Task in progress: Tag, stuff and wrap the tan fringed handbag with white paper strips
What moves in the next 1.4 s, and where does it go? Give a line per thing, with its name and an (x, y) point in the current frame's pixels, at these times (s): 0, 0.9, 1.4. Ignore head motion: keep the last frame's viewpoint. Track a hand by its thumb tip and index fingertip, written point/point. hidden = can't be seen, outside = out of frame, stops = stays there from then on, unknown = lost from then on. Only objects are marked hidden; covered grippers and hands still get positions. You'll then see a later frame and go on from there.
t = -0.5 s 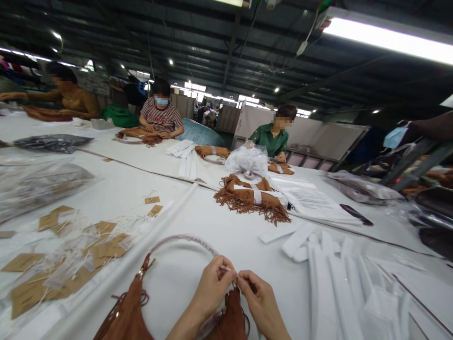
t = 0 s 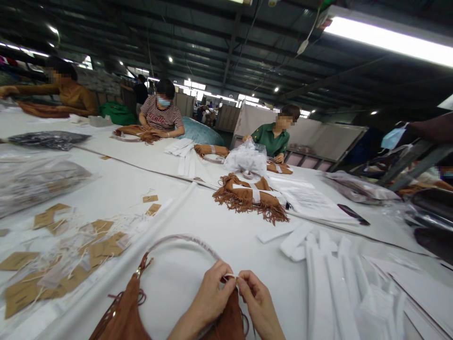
brown cardboard hang tag: hidden (250, 303) (246, 270)
left hand: (235, 279)/(235, 284) (223, 266)/(224, 273) (231, 272)/(232, 264)
right hand: (238, 277)/(237, 285) (247, 280)/(241, 278) (240, 275)/(235, 271)

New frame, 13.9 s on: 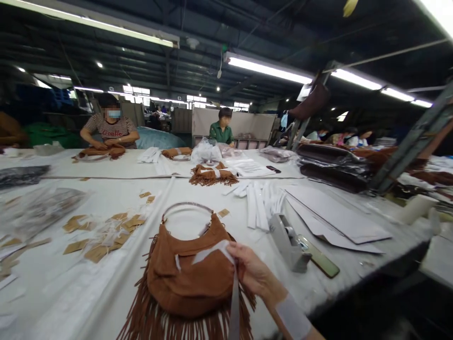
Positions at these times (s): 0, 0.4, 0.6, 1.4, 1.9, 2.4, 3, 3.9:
tan fringed handbag: (191, 276) (191, 276) (191, 276) (191, 276) (191, 276) (191, 276) (191, 276) (198, 269)
translucent white paper strip: (231, 263) (261, 309) (275, 290) (261, 301) (261, 301) (261, 301) (240, 304) (221, 324)
right hand: (227, 248)/(225, 249) (274, 259)/(272, 254) (276, 270)/(275, 262) (220, 304)/(224, 294) (232, 300)/(235, 283) (243, 301)/(247, 282) (242, 316)/(231, 303) (222, 324)/(212, 312)

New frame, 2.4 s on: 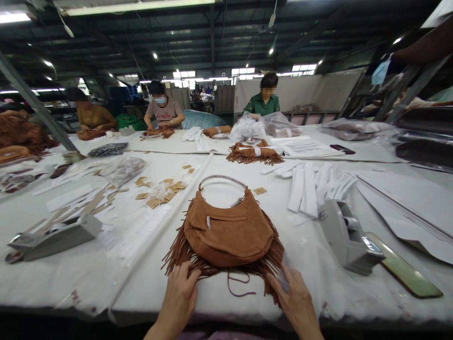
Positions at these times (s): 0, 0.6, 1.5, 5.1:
translucent white paper strip: (282, 278) (268, 278) (245, 285) (223, 205)
left hand: (189, 283)/(202, 272) (219, 288)/(216, 281) (204, 255)/(223, 236) (222, 196)/(221, 198)
right hand: (271, 275)/(279, 261) (268, 288)/(258, 273) (246, 285)/(238, 272) (225, 263)/(225, 264)

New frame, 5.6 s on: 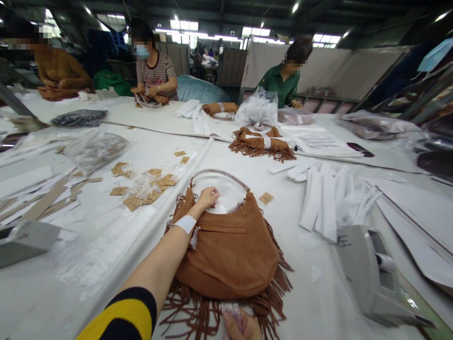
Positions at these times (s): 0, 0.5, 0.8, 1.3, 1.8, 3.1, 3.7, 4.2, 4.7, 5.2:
tan fringed handbag: (226, 253) (226, 253) (226, 253) (226, 253) (226, 253) (217, 247) (219, 247) (217, 252) (214, 248) (214, 245)
translucent white paper strip: (230, 314) (228, 322) (226, 328) (227, 315) stops
left hand: (220, 193)/(218, 196) (209, 211)/(210, 206) (208, 337)/(208, 309) (189, 314)/(202, 305) (162, 314)/(179, 305) (208, 256)/(203, 262) (173, 229)/(173, 232) (176, 226)/(175, 228) (169, 228)/(165, 232) (172, 228)/(168, 229)

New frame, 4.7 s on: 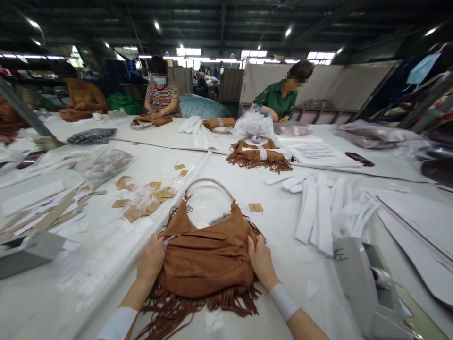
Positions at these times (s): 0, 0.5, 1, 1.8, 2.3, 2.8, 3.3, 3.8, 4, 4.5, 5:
left hand: (164, 239)/(160, 243) (166, 238)/(163, 240) (203, 296)/(203, 281) (195, 284)/(195, 280) (198, 279)/(193, 282) (198, 277)/(194, 280) (199, 330)/(186, 275) (201, 296)/(201, 285) (197, 281)/(196, 275) (202, 284)/(193, 276) (180, 290)/(178, 287)
right hand: (250, 236)/(252, 241) (248, 234)/(251, 242) (261, 243)/(258, 250) (268, 313)/(264, 318) (264, 332)/(262, 335) (233, 316)/(217, 306) (248, 322)/(236, 311) (223, 296)/(226, 281) (220, 282)/(225, 275) (217, 275)/(225, 267) (233, 287)/(233, 288)

